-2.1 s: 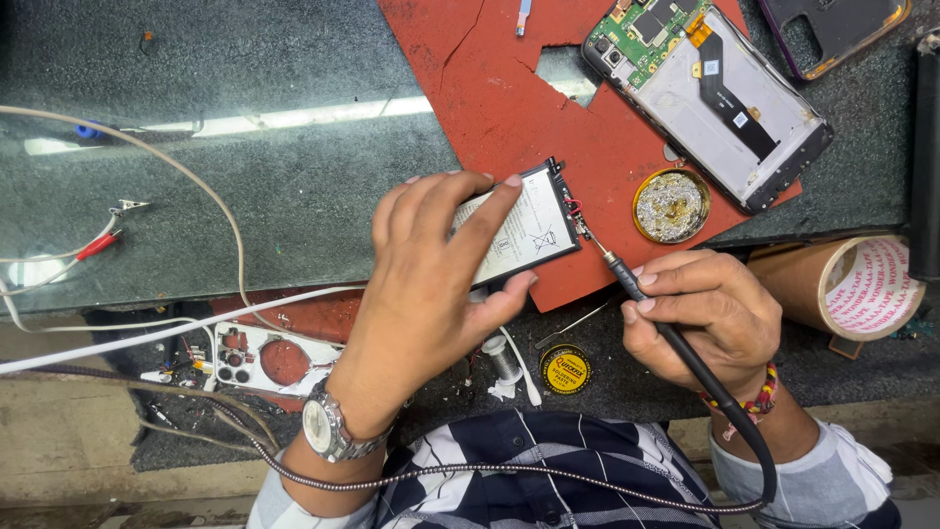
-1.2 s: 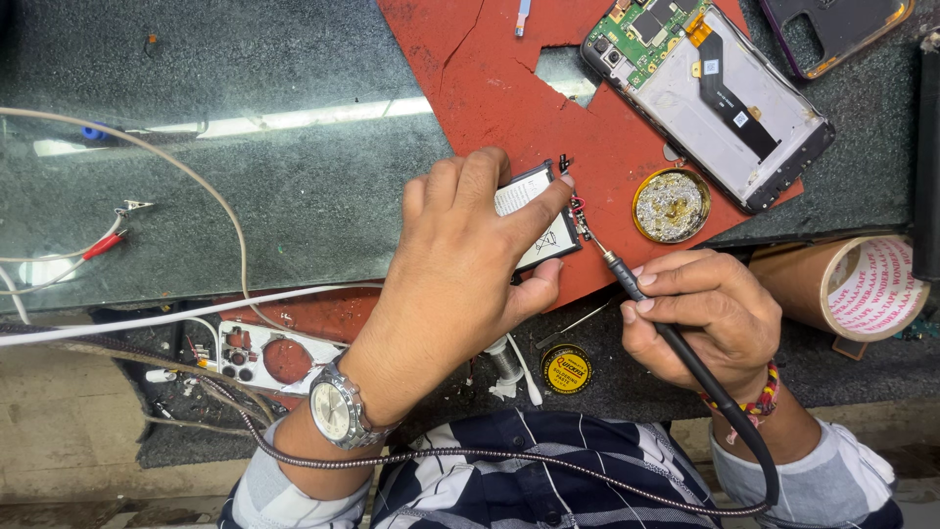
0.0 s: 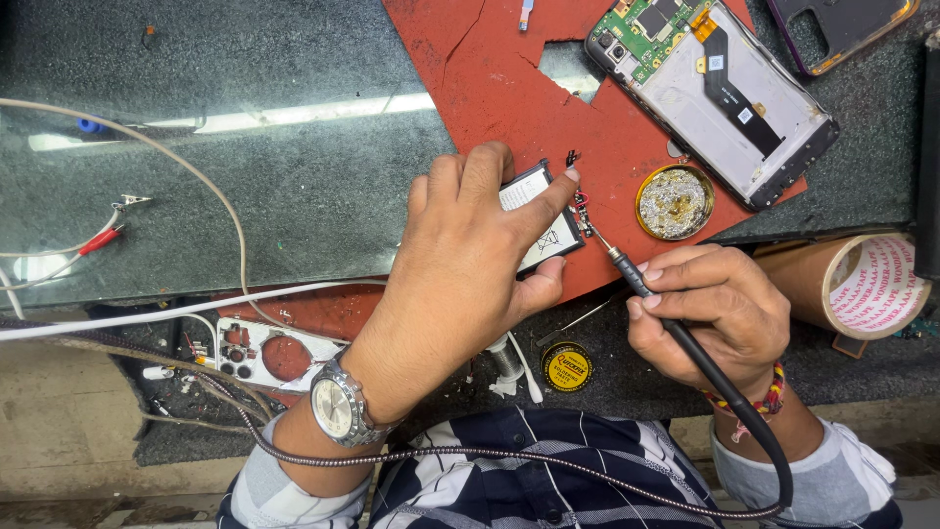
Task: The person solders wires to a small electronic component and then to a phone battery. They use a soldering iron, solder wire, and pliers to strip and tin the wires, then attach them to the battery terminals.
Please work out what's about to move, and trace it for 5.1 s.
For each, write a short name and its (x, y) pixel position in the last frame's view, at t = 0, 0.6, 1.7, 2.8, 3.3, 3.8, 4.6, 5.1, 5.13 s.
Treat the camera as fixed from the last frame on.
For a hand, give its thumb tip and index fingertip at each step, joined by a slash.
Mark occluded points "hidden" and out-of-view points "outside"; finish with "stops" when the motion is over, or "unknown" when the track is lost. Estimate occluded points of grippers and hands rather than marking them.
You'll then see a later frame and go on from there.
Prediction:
black soldering iron: (668, 322) (671, 322) (593, 356) (500, 413) (459, 448) (428, 470) outside outside outside
white phone battery: (513, 228) (508, 226) (421, 263) (297, 317) (242, 350) (203, 373) outside outside outside
narrow black circuit board strip: (579, 194) (576, 191) (494, 228) (379, 288) (379, 288) (379, 288) (379, 288) (201, 424) (234, 375)
left hand: (551, 270)/(569, 178) (546, 271)/(565, 176) (458, 308)/(471, 218) (346, 357)/(323, 235) (304, 383)/(240, 247) (271, 411)/(194, 279) outside outside outside
right hand: (629, 296)/(656, 297) (630, 297)/(660, 297) (559, 341)/(571, 336) (466, 388)/(474, 390) (431, 422)/(440, 423) (398, 441)/(403, 446) (168, 525)/outside outside outside

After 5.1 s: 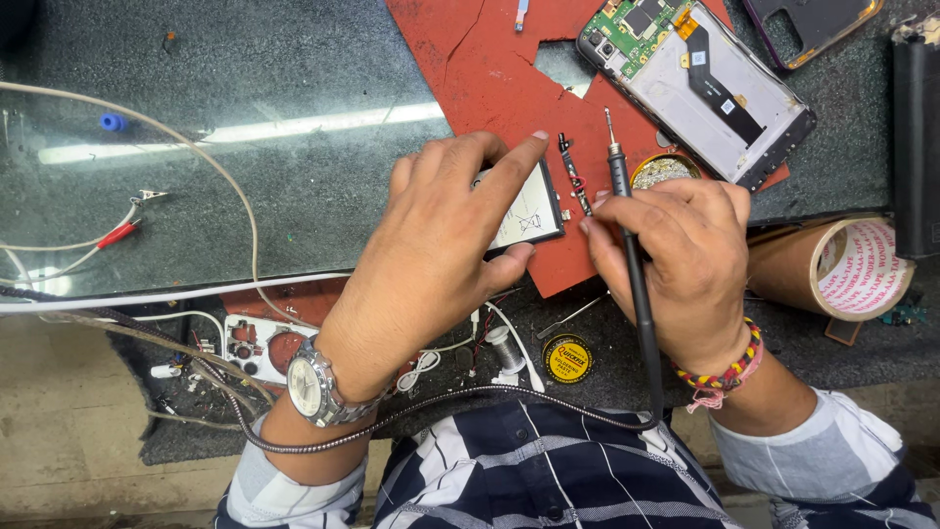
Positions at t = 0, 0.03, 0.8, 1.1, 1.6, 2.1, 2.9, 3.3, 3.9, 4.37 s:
black soldering iron: (632, 247) (715, 169) (797, 185) (833, 174) (831, 146) (791, 126) (798, 79) (747, 9) outside (892, 83)
white phone battery: (496, 210) (562, 143) (618, 158) (608, 147) (592, 120) (572, 92) (545, 58) (522, 3) outside outside
narrow black circuit board strip: (574, 176) (631, 117) (684, 127) (700, 109) (703, 86) (682, 54) outside outside stops
left hand: (525, 253)/(536, 139) (562, 230)/(581, 116) (736, 153)/(719, 123) (802, 120)/(752, 115) (754, 79)/(726, 60) (716, 33)/outside (655, 56)/outside outside outside (444, 147)/(441, 126)
right hand: (597, 229)/(610, 217) (628, 204)/(642, 190) (751, 146)/(786, 130) (776, 135)/(837, 122) (769, 106)/(825, 85) (734, 89)/(776, 61) (714, 41)/outside outside outside (863, 87)/(905, 66)

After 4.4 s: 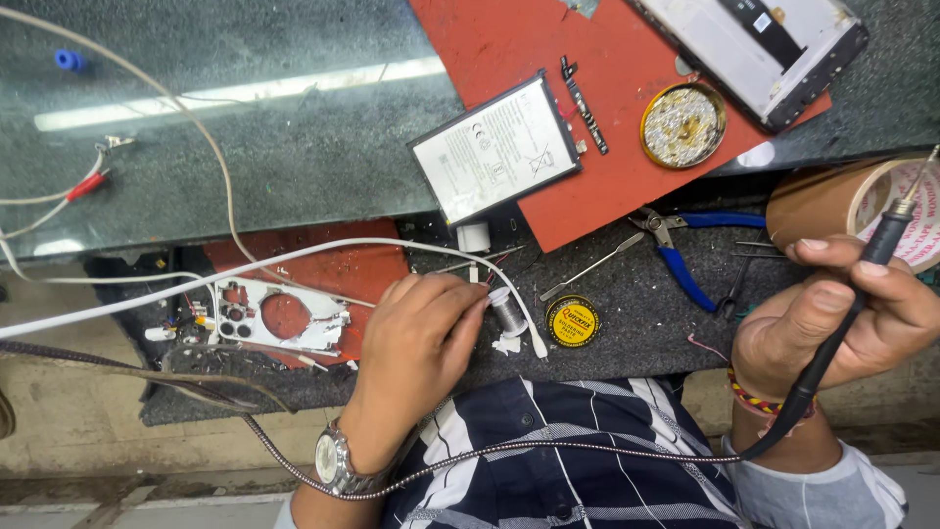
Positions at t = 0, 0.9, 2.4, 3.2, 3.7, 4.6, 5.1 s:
black soldering iron: (856, 294) (789, 364) (822, 367) (850, 353) (845, 342) (843, 350) (721, 313)
thin red and black wires: hidden (472, 312) hidden (657, 489) (674, 487) (715, 484) (709, 451)
left hand: (486, 309)/(484, 294) (480, 312)/(469, 308) (559, 450)/(571, 437) (584, 525)/outside outside (644, 486)/(660, 478) (668, 418)/(682, 415)
right hand: (832, 298)/(870, 275) (769, 380)/(800, 345) (754, 399)/(795, 374) (777, 362)/(832, 344) (777, 353)/(829, 342) (760, 342)/(808, 328) (702, 288)/(744, 250)

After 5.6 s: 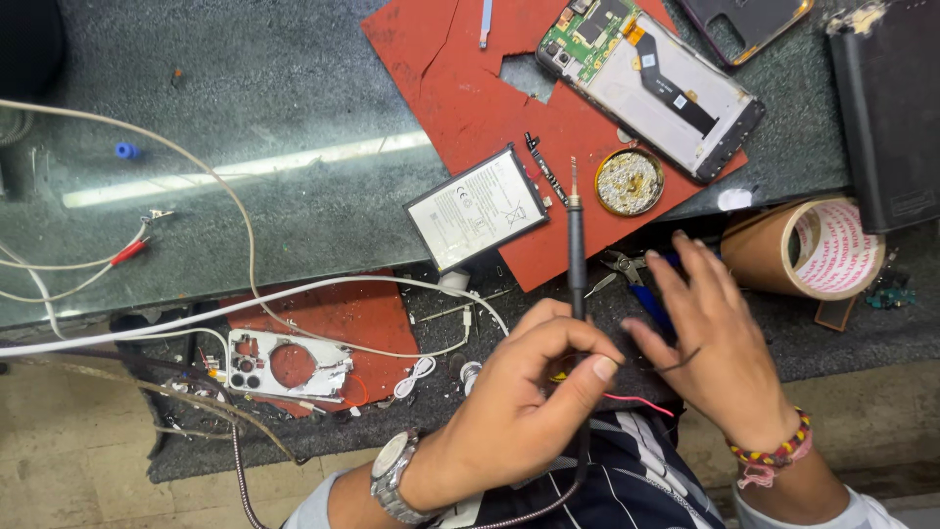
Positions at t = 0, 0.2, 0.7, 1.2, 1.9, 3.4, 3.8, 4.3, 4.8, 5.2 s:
black soldering iron: (577, 287) (555, 275) (514, 267) (523, 270) (537, 274) (726, 327) (770, 321) (715, 329) (679, 315) (677, 290)
blue-handled cutting pliers: (640, 282) (640, 282) (658, 318) (635, 367) (637, 371) (662, 313) stops
thin red and black wires: (632, 397) (620, 389) (595, 352) (600, 344) (601, 351) hidden hidden hidden hidden (595, 297)
left hand: (604, 371)/(610, 362) (597, 363)/(594, 348) (574, 335)/(565, 318) (583, 343)/(575, 321) (587, 354)/(579, 330) (512, 359)/(539, 317) (555, 342)/(561, 329) (587, 350)/(582, 335) (588, 329)/(584, 302) (576, 308)/(577, 293)
right hand: (629, 327)/(657, 255) (634, 327)/(681, 251) (644, 357)/(661, 294) (637, 407)/(623, 327) (620, 374)/(617, 331) (675, 315)/(724, 310) (723, 310)/(773, 307) (647, 355)/(698, 333) (620, 316)/(673, 304) (617, 311)/(674, 294)

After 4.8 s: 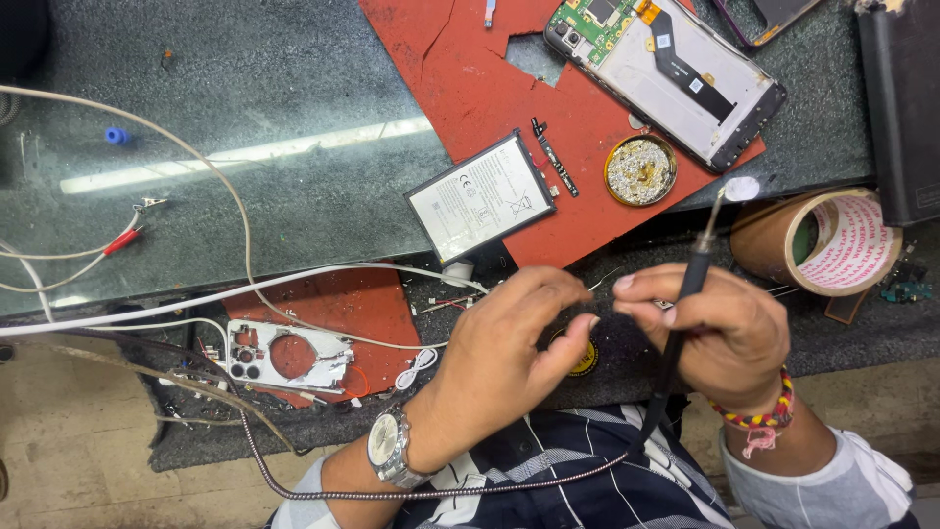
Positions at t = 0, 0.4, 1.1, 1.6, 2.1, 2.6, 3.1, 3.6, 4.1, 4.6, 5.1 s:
black soldering iron: (683, 312) (682, 285) (696, 300) (781, 273) (755, 275) (727, 274) (724, 276) (756, 266) (706, 324) (705, 332) (714, 331)
blue-handled cutting pliers: (665, 311) (665, 311) (665, 311) (665, 311) (665, 311) (665, 311) (665, 311) (665, 311) (665, 311) (664, 322) (669, 334)
thin red and black wires: hidden (595, 292) (596, 304) (628, 250) (638, 193) (641, 184) (640, 186) (640, 194) (598, 281) (583, 292) (632, 333)
left hand: (587, 326)/(583, 297) (575, 303)/(576, 288) (571, 329)/(576, 308) (602, 291)/(607, 258) (640, 219)/(632, 198) (643, 216)/(636, 187) (640, 219)/(633, 190) (632, 238)/(635, 204) (584, 313)/(582, 284) (569, 316)/(566, 292) (611, 349)/(621, 328)
right hand: (621, 311)/(678, 301) (618, 306)/(679, 290) (634, 315)/(689, 298) (746, 259)/(773, 250) (717, 234)/(733, 211) (691, 256)/(706, 238) (684, 254)/(701, 241) (721, 248)/(743, 232) (639, 341)/(688, 318) (663, 348)/(692, 310) (650, 349)/(700, 324)

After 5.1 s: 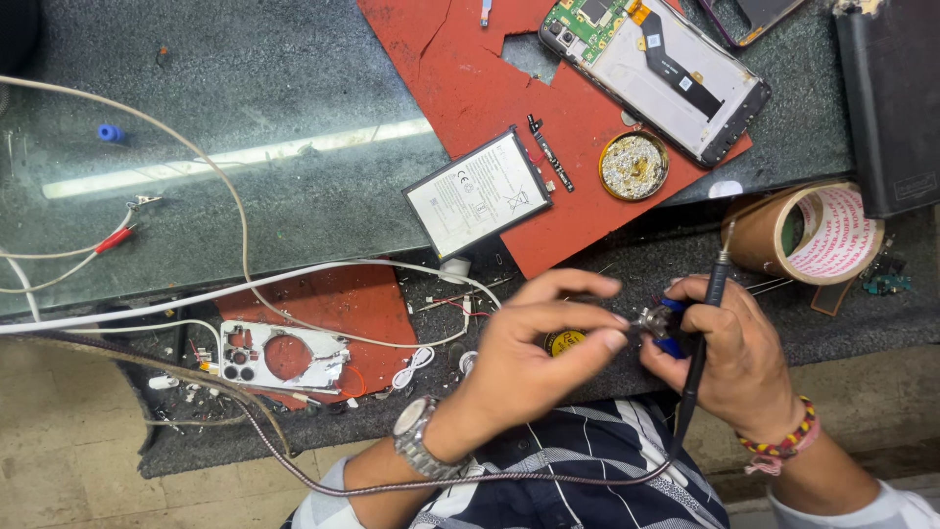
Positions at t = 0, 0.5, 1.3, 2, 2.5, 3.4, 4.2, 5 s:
black soldering iron: (707, 323) (671, 303) (673, 316) (675, 317) (662, 333) (658, 347) (713, 323) (718, 293)
blue-handled cutting pliers: (665, 323) (623, 302) (626, 342) (629, 338) (638, 345) (642, 352) (611, 313) (611, 313)
thin red and black wires: (629, 325) (616, 312) (583, 304) (588, 308) (600, 314) (607, 323) (606, 328) hidden
left hand: (608, 341)/(618, 321) (608, 332)/(618, 320) (553, 313)/(554, 299) (562, 317)/(569, 306) (577, 323)/(585, 311) (583, 324)/(594, 313) (597, 343)/(579, 280) (519, 247)/(490, 165)
right hand: (645, 343)/(693, 316) (599, 335)/(658, 304) (609, 378)/(661, 316) (614, 359)/(665, 322) (619, 349)/(654, 336) (620, 367)/(641, 353) (635, 331)/(699, 333) (636, 303)/(700, 307)

